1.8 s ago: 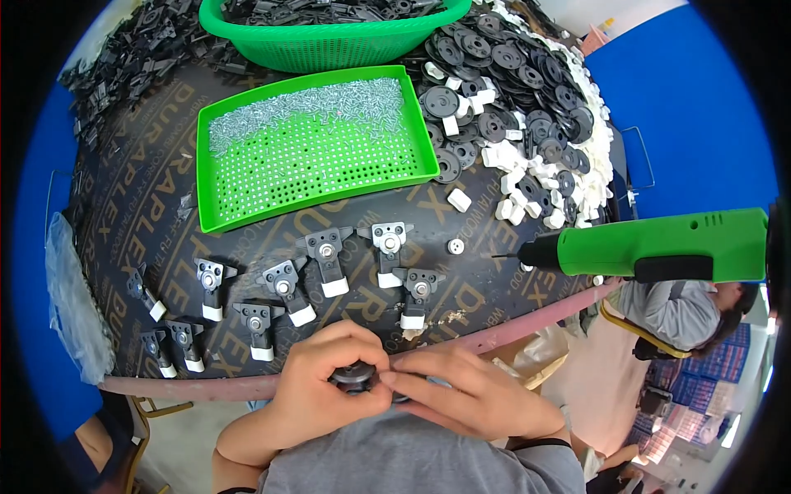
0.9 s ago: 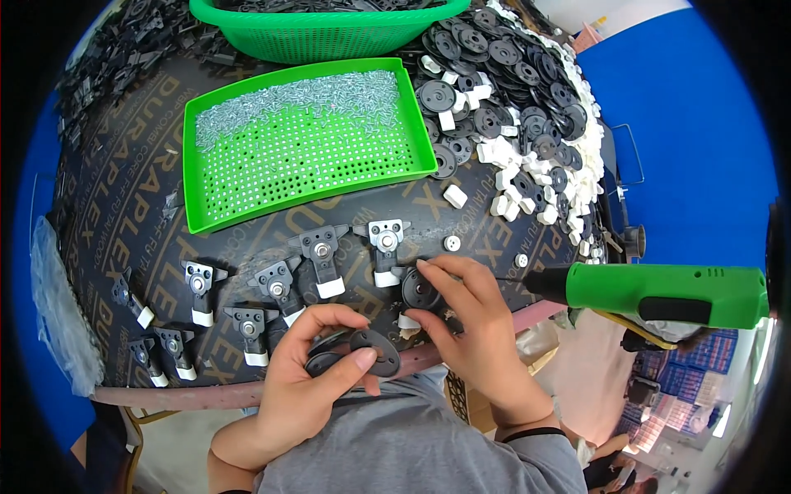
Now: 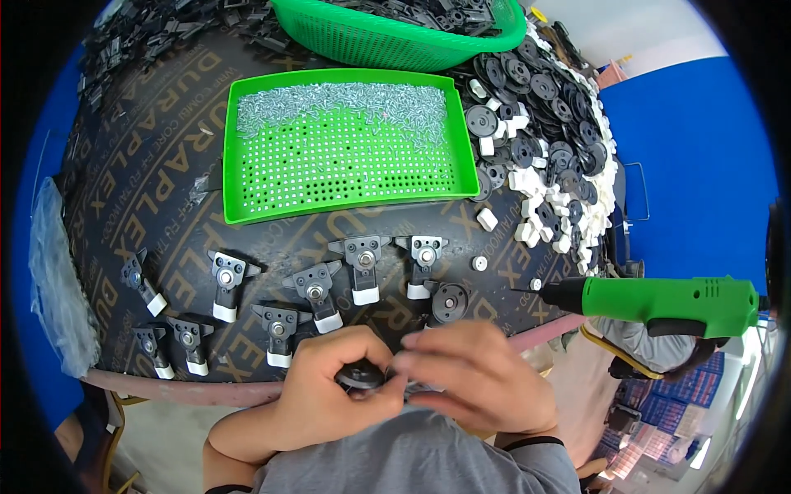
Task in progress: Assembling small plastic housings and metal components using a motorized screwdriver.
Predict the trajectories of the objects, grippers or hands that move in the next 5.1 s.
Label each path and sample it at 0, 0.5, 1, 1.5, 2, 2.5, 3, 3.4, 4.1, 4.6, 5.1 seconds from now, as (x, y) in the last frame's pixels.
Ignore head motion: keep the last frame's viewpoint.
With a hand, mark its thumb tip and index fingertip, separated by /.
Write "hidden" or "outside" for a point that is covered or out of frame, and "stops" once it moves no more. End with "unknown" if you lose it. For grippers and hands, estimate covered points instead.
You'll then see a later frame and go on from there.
dark grey plastic disc: (414, 377) (429, 256) stops
dark grey plastic disc: (360, 375) (341, 351) (370, 341) (383, 336) (363, 339) (372, 260) (363, 260) stops
dark grey plastic disc: hidden hidden (318, 361) (323, 362) (315, 359) (267, 365) (303, 331) (321, 342) (359, 270) (324, 292) (318, 290)
left hand: (403, 375)/(389, 364) (349, 355)/(367, 326) (368, 352)/(355, 302) (360, 349)/(352, 332) (353, 353)/(337, 303) (306, 354)/(281, 299) (318, 347)/(281, 292) (318, 360)/(279, 307) (332, 361)/(310, 313) (287, 324)/(267, 277) (298, 345)/(273, 305)
right hand: (418, 394)/(410, 358) (418, 279)/(439, 230) (393, 353)/(391, 304) (402, 350)/(394, 307) (383, 345)/(363, 323) (389, 246)/(383, 226) (339, 356)/(325, 314) (361, 336)/(354, 319) (353, 312)/(347, 242) (334, 331)/(315, 266) (331, 330)/(305, 268)

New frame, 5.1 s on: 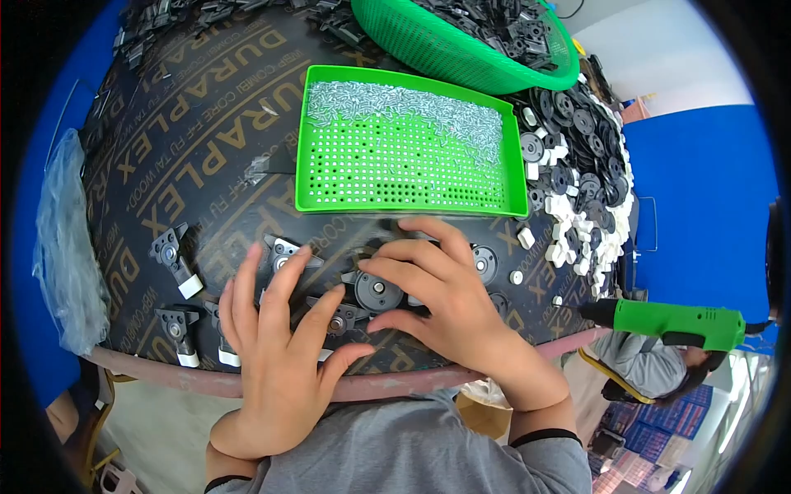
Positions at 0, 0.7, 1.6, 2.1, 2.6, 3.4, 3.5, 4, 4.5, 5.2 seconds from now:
dark grey plastic disc: hidden hidden hidden hidden hidden (348, 385) (339, 380) (365, 405) (336, 397) (324, 323)
dark grey plastic disc: hidden hidden hidden hidden hidden (305, 401) (297, 398) (318, 414) (293, 396) (273, 381)
left hand: (350, 339)/(331, 296) (360, 335)/(353, 310) (420, 372)/(445, 362) (458, 410)/(476, 400) (474, 379)/(503, 364) (325, 384)/(346, 376) (329, 385)/(336, 383) (353, 412)/(341, 400) (331, 393)/(320, 389) (278, 374)/(282, 337)
right hand: (380, 326)/(369, 264) (637, 214)/(664, 210) (605, 165)/(611, 157) (598, 179)/(600, 165) (635, 388)/(658, 363) (357, 364)/(318, 332) (349, 371)/(309, 330) (367, 413)/(370, 392) (358, 414)/(331, 383) (349, 348)/(328, 302)

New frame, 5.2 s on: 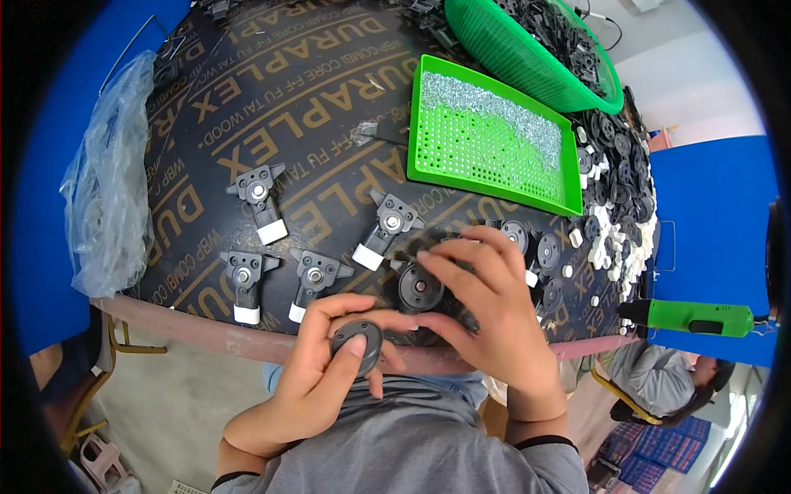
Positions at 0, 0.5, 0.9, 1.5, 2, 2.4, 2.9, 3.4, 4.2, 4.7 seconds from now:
dark grey plastic disc: (356, 345) (383, 332) (382, 325) (397, 220) (389, 220) stops
dark grey plastic disc: hidden hidden hidden (327, 348) (311, 329) (358, 318) (327, 348) (323, 276) (328, 279) (315, 285)
left hand: (358, 339)/(369, 299) (376, 341)/(382, 302) (378, 342)/(378, 343) (334, 351)/(328, 314) (321, 335)/(286, 293) (350, 348)/(300, 290) (340, 367)/(310, 317) (306, 329)/(275, 308) (322, 319)/(295, 304) (310, 316)/(296, 288)
right hand: (431, 318)/(427, 264) (408, 316)/(409, 304) (401, 354)/(378, 301) (407, 252)/(410, 194) (411, 246)/(412, 197) (377, 311)/(379, 308) (365, 377)/(324, 351) (340, 312)/(324, 250) (340, 312)/(324, 254) (689, 277)/(688, 270)

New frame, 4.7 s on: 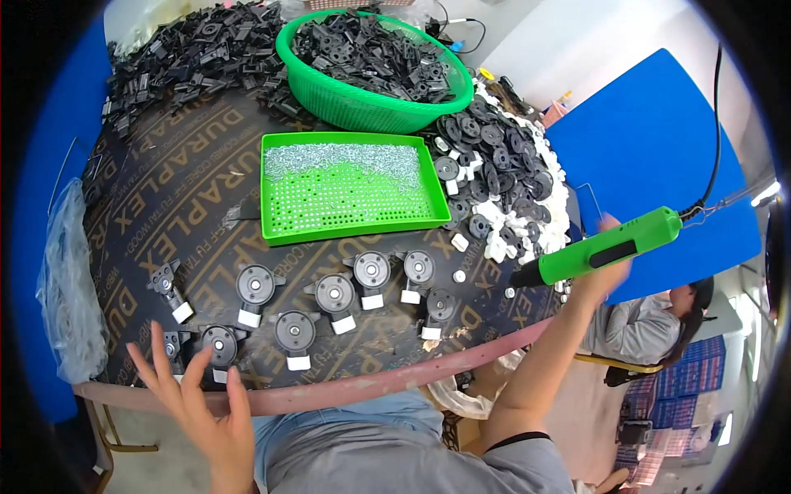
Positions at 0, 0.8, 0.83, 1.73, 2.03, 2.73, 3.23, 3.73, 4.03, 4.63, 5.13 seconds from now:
dark grey plastic disc: hidden hidden hidden (225, 376) (205, 373) (193, 328) (188, 299) (194, 300) (184, 284) (179, 281) (164, 284)
dark grey plastic disc: hidden hidden hidden (216, 389) (193, 394) (200, 405) (132, 376) (135, 365) (135, 365) (140, 366) (144, 369)
left hand: (224, 374)/(203, 351) (274, 367)/(275, 358) (278, 368)/(280, 360) (212, 376)/(215, 341) (196, 377)/(181, 346) (217, 410)/(206, 393) (137, 379)/(126, 345) (135, 362)/(125, 336) stops
right hand: (606, 226)/(605, 220) (516, 181)/(523, 177) (536, 189)/(541, 184) (260, 406)/(214, 357) (234, 401)/(181, 360) (226, 400)/(180, 383) (207, 317)/(170, 272) (216, 321)/(176, 280) (206, 307)/(171, 268) (204, 300)/(166, 264) (158, 352)/(146, 344)

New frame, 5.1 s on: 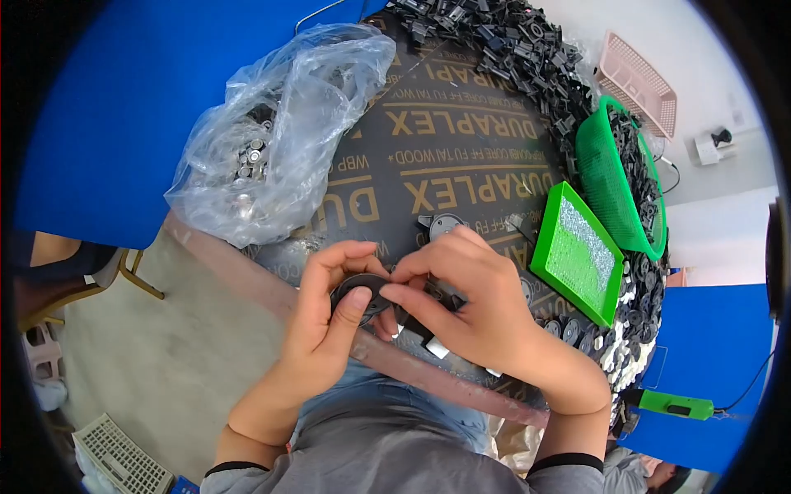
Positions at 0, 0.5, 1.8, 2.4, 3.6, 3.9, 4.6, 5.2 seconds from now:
dark grey plastic disc: (366, 295) (404, 359) (415, 298) (415, 298) (415, 298) (415, 298) (415, 298) hidden
dark grey plastic disc: hidden (353, 367) (439, 408) hidden hidden hidden hidden hidden
green electric screwdriver: (672, 404) (672, 404) (672, 404) (672, 404) (692, 340) (680, 326) (694, 334) (681, 374)
left hand: (365, 288)/(370, 250) (393, 363)/(386, 367) (428, 408)/(425, 386) (502, 412)/(520, 400) (551, 425)/(568, 423) (560, 427)/(575, 420) (561, 420)/(580, 412) (564, 359)/(587, 337)
right hand: (403, 292)/(407, 280) (416, 379)/(415, 342) (447, 427)/(464, 386) (646, 365)/(646, 362) (681, 328)/(685, 308) (651, 326)/(671, 302) (690, 336)/(698, 303) (667, 378)/(678, 360)

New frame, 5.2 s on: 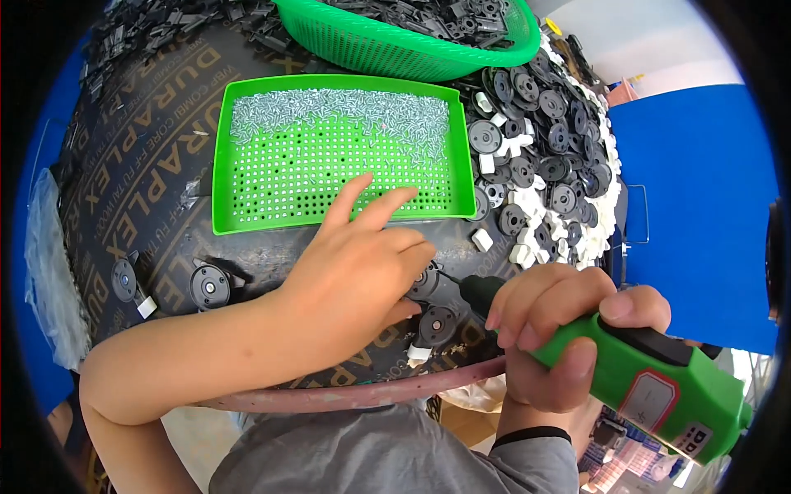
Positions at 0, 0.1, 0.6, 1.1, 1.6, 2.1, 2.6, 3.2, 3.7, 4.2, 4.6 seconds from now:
green electric screwdriver: (628, 370) (621, 363) (609, 348) (646, 235) (605, 205) (600, 358) (589, 321) (612, 194) (606, 184) (611, 363) (595, 367)
left hand: (400, 308)/(426, 258) (401, 301)/(421, 259) (408, 297)/(407, 269) (407, 303)/(414, 262) (409, 298)/(408, 267) (403, 296)/(407, 266) (404, 295)/(413, 261) (411, 299)/(405, 267) stops
right hand: (574, 384)/(625, 301) (563, 372)/(611, 288) (541, 359)/(583, 299) (595, 197)/(620, 150) (533, 157)/(562, 120) (552, 383)/(620, 313) (524, 353)/(569, 287) (525, 148)/(555, 111) (536, 151)/(562, 112) (541, 382)/(598, 323) (495, 376)/(550, 340)

